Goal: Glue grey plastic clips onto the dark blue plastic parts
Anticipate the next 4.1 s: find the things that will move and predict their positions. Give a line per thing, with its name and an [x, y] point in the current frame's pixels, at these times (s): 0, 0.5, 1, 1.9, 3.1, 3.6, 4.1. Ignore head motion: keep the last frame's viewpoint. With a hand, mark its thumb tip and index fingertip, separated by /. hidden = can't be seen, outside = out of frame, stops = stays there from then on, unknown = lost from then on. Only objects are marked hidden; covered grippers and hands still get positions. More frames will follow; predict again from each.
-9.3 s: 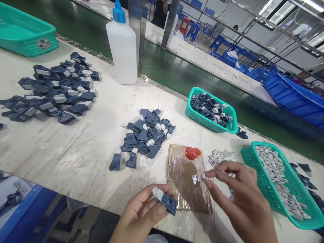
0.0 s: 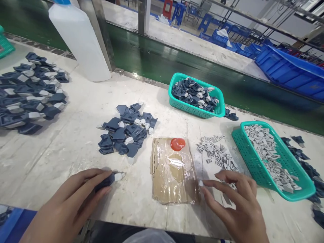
dark blue plastic part with grey tip: [109, 180] [115, 191] [124, 211] [157, 199] [155, 219] [77, 167] [3, 119]
small grey plastic clip: [201, 183] [178, 179] [183, 176] [181, 173] [163, 225] hidden hidden
right hand: [205, 186]/[205, 182] [183, 178]/[182, 177] [188, 179]/[189, 176] [189, 178]/[189, 175] [164, 222]/[166, 208] [192, 205]/[182, 194] [216, 181]/[207, 169]

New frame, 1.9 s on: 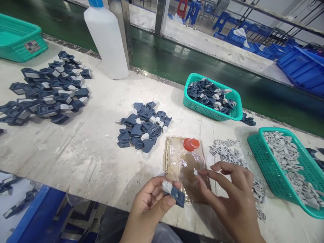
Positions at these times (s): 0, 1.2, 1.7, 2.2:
dark blue plastic part with grey tip: [174, 194] [173, 212] [104, 155] [46, 107]
small grey plastic clip: [195, 172] [181, 219] hidden hidden
left hand: [176, 194]/[171, 184] [176, 212]/[172, 201] unknown
right hand: [204, 178]/[204, 175] [181, 216]/[182, 204] [206, 205]/[198, 193] [229, 186]/[219, 172]

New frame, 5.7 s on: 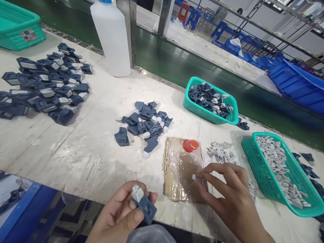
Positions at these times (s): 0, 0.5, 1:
small grey plastic clip: [194, 177] [195, 177] [181, 207]
right hand: [200, 179]/[198, 177] [204, 182]/[203, 179] [186, 205]/[185, 201]

